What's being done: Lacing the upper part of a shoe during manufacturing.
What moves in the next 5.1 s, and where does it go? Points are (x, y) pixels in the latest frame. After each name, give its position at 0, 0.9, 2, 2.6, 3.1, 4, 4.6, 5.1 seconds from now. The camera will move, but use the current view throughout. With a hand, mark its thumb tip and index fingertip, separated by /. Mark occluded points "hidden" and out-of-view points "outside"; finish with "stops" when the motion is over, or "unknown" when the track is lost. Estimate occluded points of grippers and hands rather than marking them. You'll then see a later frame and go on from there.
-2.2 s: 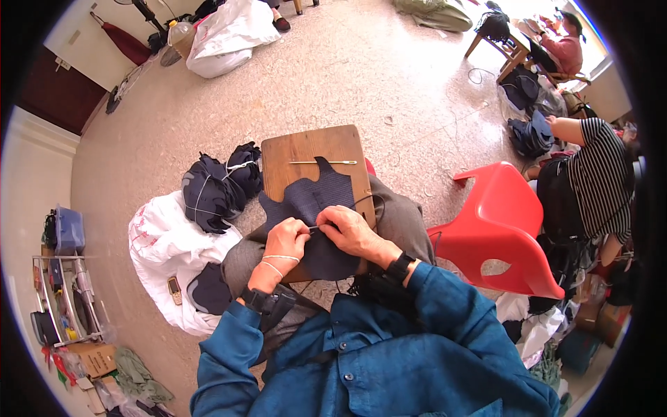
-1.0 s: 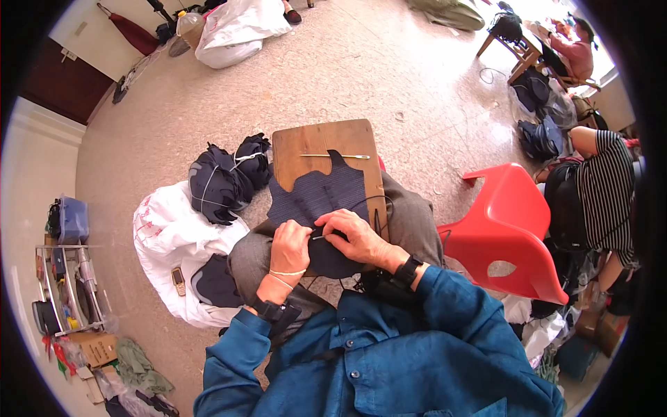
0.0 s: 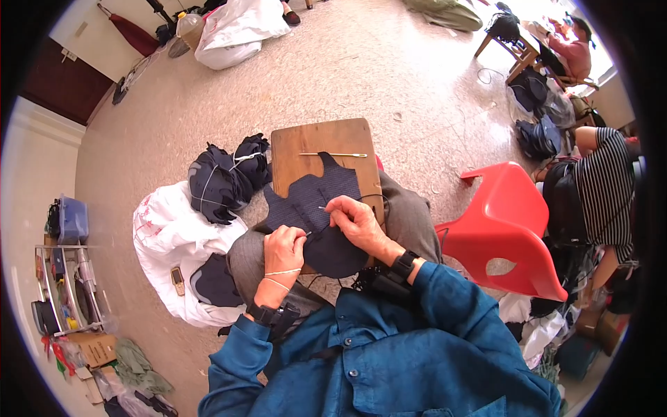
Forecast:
navy fabric shoe upper: (313, 212) (314, 212) (316, 205) (330, 209) (324, 211) (326, 203) stops
black shoelace: (368, 195) (366, 198) (369, 199) (359, 204) (343, 221) (341, 221) stops
left hand: (303, 236)/(302, 235) (307, 239)/(305, 240) (310, 233)/(306, 232) (327, 224)/(326, 214) (343, 263)/(342, 258) (338, 233)/(333, 216) (337, 232)/(333, 216) (333, 225)/(331, 216)
right hand: (334, 211)/(328, 211) (329, 239)/(324, 230) (327, 234)/(321, 220) (401, 200)/(392, 200) (359, 220)/(357, 216) (357, 216)/(357, 216) (346, 218)/(343, 215) (351, 216)/(346, 205)

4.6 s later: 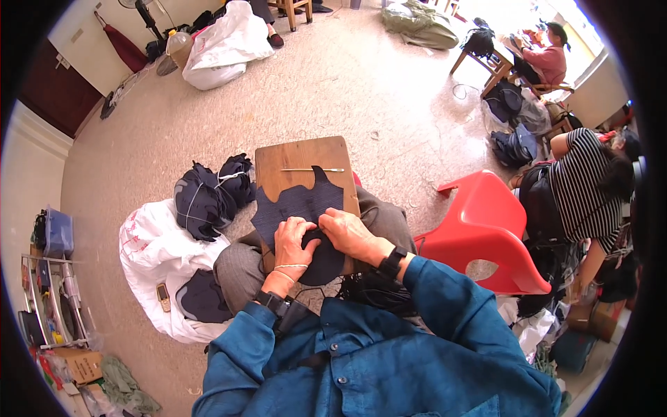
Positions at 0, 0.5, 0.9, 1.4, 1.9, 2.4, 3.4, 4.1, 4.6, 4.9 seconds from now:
navy fabric shoe upper: (307, 212) (308, 212) (311, 213) (309, 218) (311, 215) (306, 225) (300, 217) (300, 217) (301, 226) (300, 225)
black shoelace: (316, 230) (318, 228) (319, 224) (317, 228) (319, 228) (291, 231) (293, 237) (295, 242) (304, 235) (301, 230)
left hand: (318, 242)/(314, 226) (314, 236)/(312, 227) (310, 230)/(311, 230) (305, 233)/(310, 230) (312, 229)/(310, 230) (271, 233)/(269, 230) (287, 234)/(286, 232) (290, 239)/(289, 232) (286, 246)/(282, 243) (287, 242)/(283, 242)
right hand: (327, 229)/(324, 226) (332, 226)/(326, 216) (336, 223)/(328, 219) (334, 224)/(327, 220) (334, 223)/(327, 219) (336, 223)/(328, 220) (299, 233)/(296, 231) (301, 239)/(301, 237) (333, 239)/(328, 234) (322, 244)/(312, 234)

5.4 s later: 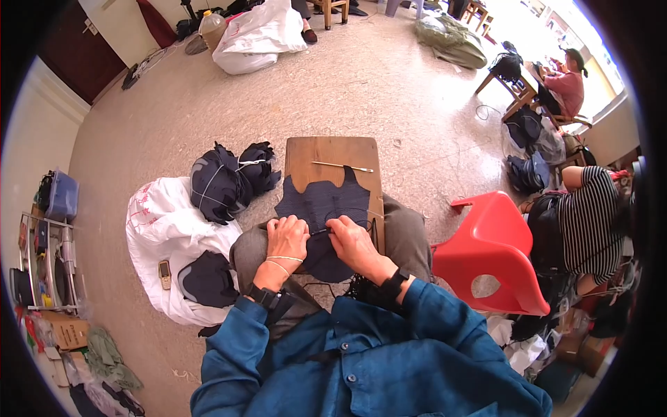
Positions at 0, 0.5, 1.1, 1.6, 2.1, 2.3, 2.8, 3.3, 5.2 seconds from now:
navy fabric shoe upper: (322, 220) (321, 217) (320, 217) (321, 216) (325, 218) (330, 204) (321, 218) (326, 205) (329, 225)
black shoelace: (319, 231) (317, 223) (319, 216) (322, 216) (335, 224) (344, 225) (312, 219) (319, 214) (316, 213)
left hand: (307, 236)/(304, 235) (309, 237)/(305, 234) (309, 237)/(307, 233) (313, 239)/(309, 233) (309, 235)/(305, 229) (349, 240)/(348, 212) (298, 207)/(305, 207) (312, 198)/(320, 200) (310, 192)/(317, 193)
right hand: (333, 235)/(330, 225) (328, 229)/(327, 225) (340, 234)/(335, 226) (340, 229)/(337, 223) (380, 220)/(381, 217) (355, 233)/(355, 226) (327, 218)/(326, 209) (334, 234)/(326, 219) (338, 210)/(324, 208)

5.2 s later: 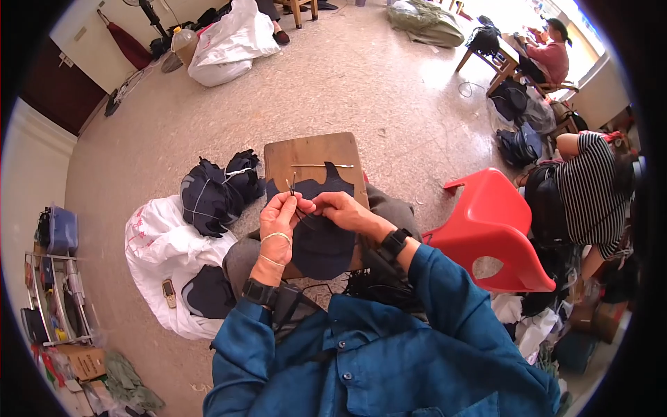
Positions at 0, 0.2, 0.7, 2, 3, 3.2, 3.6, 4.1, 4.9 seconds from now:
navy fabric shoe upper: (318, 225) (317, 224) (308, 204) (314, 225) (314, 220) (312, 220) (313, 223) (316, 218) (317, 216)
black shoelace: (303, 216) (300, 213) (285, 212) (287, 238) (288, 235) (304, 222) (327, 216) (342, 212) (319, 210)
left hand: (293, 196)/(301, 196) (286, 199)/(293, 198) (280, 213)/(288, 212) (252, 206)/(261, 204) (265, 209)/(272, 206) (293, 207)/(299, 201) (302, 198)/(297, 178) (312, 240)/(301, 223) (311, 238)/(304, 223)
right hand: (326, 209)/(312, 209) (326, 212)/(311, 209) (309, 245)/(305, 217) (341, 224)/(331, 214) (327, 235)/(330, 229) (323, 232)/(322, 218) (332, 188)/(324, 200) (341, 179)/(335, 184) (332, 213)/(337, 210)

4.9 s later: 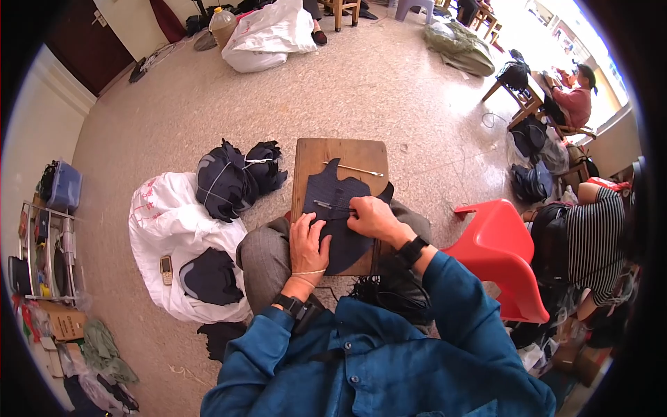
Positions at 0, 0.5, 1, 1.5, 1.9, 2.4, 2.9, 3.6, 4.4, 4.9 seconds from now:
navy fabric shoe upper: (338, 217) (340, 218) (347, 230) (336, 218) (331, 216) stops
black shoelace: (340, 212) (357, 211) (346, 200) (334, 214) (326, 215) (330, 213) (336, 199) stops
left hand: (328, 238)/(323, 222) (327, 239)/(323, 221) (352, 218)/(352, 208) (332, 187)/(338, 198) (309, 193)/(320, 199) (319, 186)/(330, 195) (342, 169)/(349, 179) (343, 165)/(355, 172) (342, 162)/(350, 169) (339, 158)/(349, 165)
right hand: (352, 217)/(356, 215) (361, 189)/(360, 193) (351, 172)/(341, 173) (348, 228)/(345, 218) (337, 223)/(339, 219) (342, 225)/(340, 219) (338, 235)/(339, 220) stops

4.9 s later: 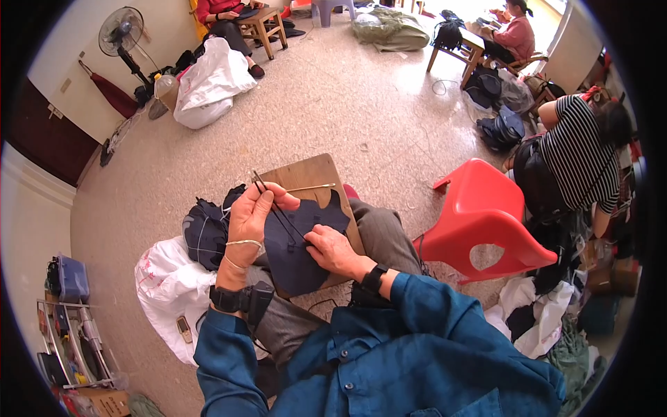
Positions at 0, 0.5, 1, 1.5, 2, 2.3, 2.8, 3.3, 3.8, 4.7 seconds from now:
black shoelace: (285, 222) (283, 222) (283, 220) (281, 222) (297, 239) (299, 240) (289, 237) stops
left hand: (270, 189)/(283, 191) (266, 185)/(277, 186) (272, 184)/(285, 186) (268, 184)/(282, 186) (285, 234)/(284, 222) (303, 255)/(299, 246) (313, 259)/(299, 247) (317, 259)/(299, 248) (317, 257)/(299, 249) (301, 252)/(296, 245)
right hand: (310, 249)/(308, 239) (311, 249)/(307, 239) (309, 249)/(307, 241) (316, 241)/(311, 237) (325, 249)/(323, 244) (320, 250)/(320, 245) (320, 252)/(318, 248) (322, 250)/(320, 247) (321, 250)/(320, 247) (312, 243)/(306, 237)

